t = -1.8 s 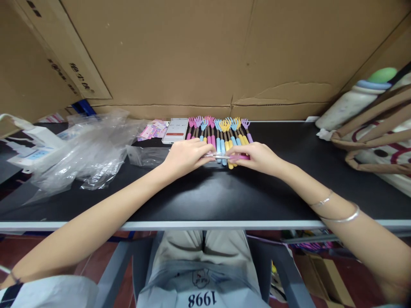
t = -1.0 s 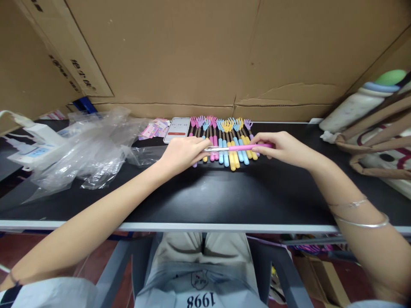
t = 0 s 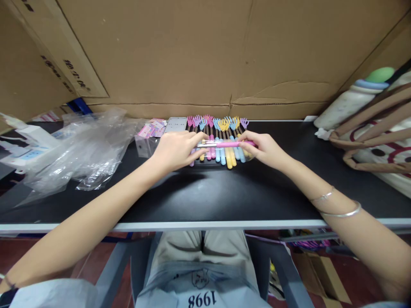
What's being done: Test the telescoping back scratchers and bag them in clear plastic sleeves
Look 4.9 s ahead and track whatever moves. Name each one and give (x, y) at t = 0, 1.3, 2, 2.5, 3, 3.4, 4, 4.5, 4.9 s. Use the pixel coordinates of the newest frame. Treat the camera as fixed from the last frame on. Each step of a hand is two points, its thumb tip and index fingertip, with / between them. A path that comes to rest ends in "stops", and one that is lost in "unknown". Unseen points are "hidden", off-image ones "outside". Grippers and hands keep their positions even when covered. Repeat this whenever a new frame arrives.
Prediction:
pink telescoping back scratcher: (207, 145) (210, 140) (209, 145) (211, 144) (220, 138) (220, 131) (241, 126) (240, 131) (221, 155)
clear plastic sleeve: (191, 147) (206, 135) (207, 143) (210, 141) (216, 138) (217, 132) (237, 123) (237, 128) (222, 155)
left hand: (208, 150)/(203, 139) (190, 132)/(184, 136) (196, 136)/(190, 142) (203, 144)/(198, 143) (202, 146)/(197, 145) (200, 141)/(195, 143) (204, 137)/(201, 130) (199, 137)/(205, 128) (219, 166)/(214, 157)
right hand: (238, 145)/(238, 146) (252, 129)/(242, 136) (252, 138)/(230, 137) (253, 129)/(239, 136) (262, 120)/(251, 128) (256, 129)/(249, 125) (272, 110)/(260, 113) (248, 142)/(236, 134) (225, 164)/(221, 161)

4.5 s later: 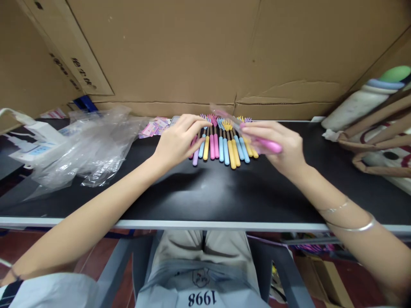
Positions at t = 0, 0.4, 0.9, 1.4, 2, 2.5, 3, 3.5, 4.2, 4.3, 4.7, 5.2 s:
pink telescoping back scratcher: (245, 131) (224, 155) (220, 156) (218, 156) (220, 152) (221, 146) (220, 146) (219, 145) (219, 151) (219, 151) (218, 148) (218, 143)
clear plastic sleeve: (243, 128) (226, 155) (222, 156) (220, 155) (219, 150) (220, 142) (222, 141) (221, 141) (222, 148) (222, 148) (221, 146) (219, 136)
left hand: (203, 136)/(209, 128) (222, 166)/(218, 156) (221, 178)/(217, 169) (220, 176)/(215, 173) (215, 172)/(216, 170) (214, 162)/(214, 167) (215, 159)/(207, 169) (221, 160)/(211, 152) (228, 158)/(219, 153) (230, 160)/(219, 155) (226, 155)/(217, 150) (227, 158)/(222, 144)
right hand: (253, 143)/(241, 134) (229, 164)/(224, 161) (225, 177)/(225, 168) (226, 181)/(222, 177) (231, 172)/(227, 173) (233, 161)/(233, 169) (231, 157)/(235, 167) (232, 154)/(240, 156) (228, 159)/(232, 154) (228, 158)/(233, 153) (230, 159)/(235, 150) (231, 158)/(225, 147)

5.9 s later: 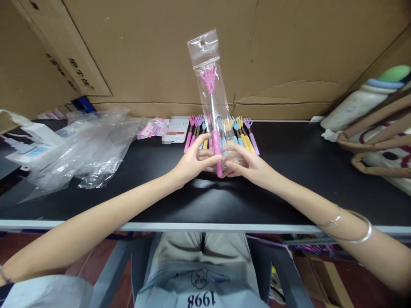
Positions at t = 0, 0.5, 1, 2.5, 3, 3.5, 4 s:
pink telescoping back scratcher: (215, 125) (216, 124) (208, 136) (212, 144) (219, 145) (223, 146) (222, 151)
clear plastic sleeve: (214, 107) (214, 101) (202, 124) (209, 141) (217, 149) (220, 147) (218, 151)
left hand: (227, 157)/(216, 136) (229, 161)/(217, 142) (225, 159)/(217, 145) (223, 159)/(226, 160) (227, 163)/(225, 163) (225, 166)/(217, 167) (225, 170)/(220, 167)
right hand: (224, 163)/(220, 152) (225, 157)/(224, 158) (228, 153)/(231, 154) (228, 157)/(227, 163) (221, 172)/(216, 167) (221, 173)/(220, 166) (221, 166)/(223, 164)

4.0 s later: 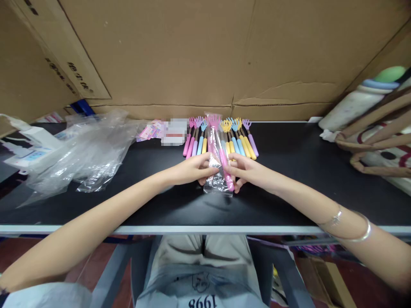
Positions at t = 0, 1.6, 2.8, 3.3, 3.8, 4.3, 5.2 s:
pink telescoping back scratcher: (221, 152) (274, 145) stops
clear plastic sleeve: (217, 153) (273, 144) stops
left hand: (224, 172)/(219, 168) (210, 174)/(213, 177) (213, 177)/(217, 182) stops

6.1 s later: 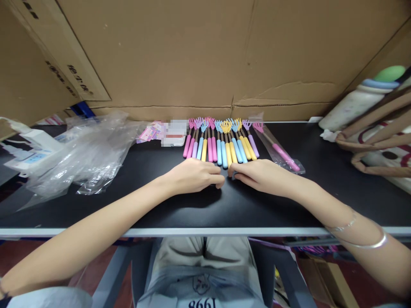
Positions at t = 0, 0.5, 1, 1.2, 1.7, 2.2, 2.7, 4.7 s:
left hand: (214, 176)/(216, 185) (214, 176)/(216, 184) (213, 176)/(216, 184) (213, 176)/(217, 184) (214, 176)/(215, 183) (174, 139)/(177, 146) (101, 139)/(111, 142) (133, 83)/(138, 98)

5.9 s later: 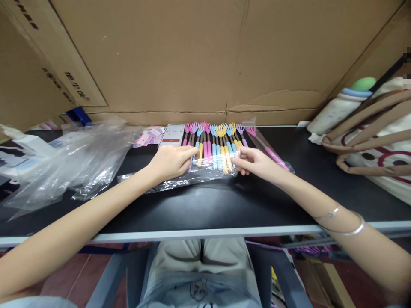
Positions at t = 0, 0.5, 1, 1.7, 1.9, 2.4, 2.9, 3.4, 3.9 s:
clear plastic sleeve: (181, 175) (184, 172) (186, 164) (187, 163) (187, 163) (187, 163) (179, 175) (175, 168) (177, 166)
left hand: (188, 157)/(193, 159) (191, 160)/(191, 162) (189, 152)/(186, 155) (189, 152)/(186, 153) (189, 152)/(187, 154) (187, 152)/(187, 153) (197, 169)/(200, 162) (193, 161)/(195, 158) (191, 159)/(193, 157)
right hand: (230, 160)/(240, 164) (230, 159)/(240, 163) (231, 158)/(246, 160) (231, 160)/(248, 157) (231, 157)/(250, 159) (232, 154)/(247, 168) (228, 162)/(233, 168) (226, 172)/(233, 172) (227, 172)/(234, 175)

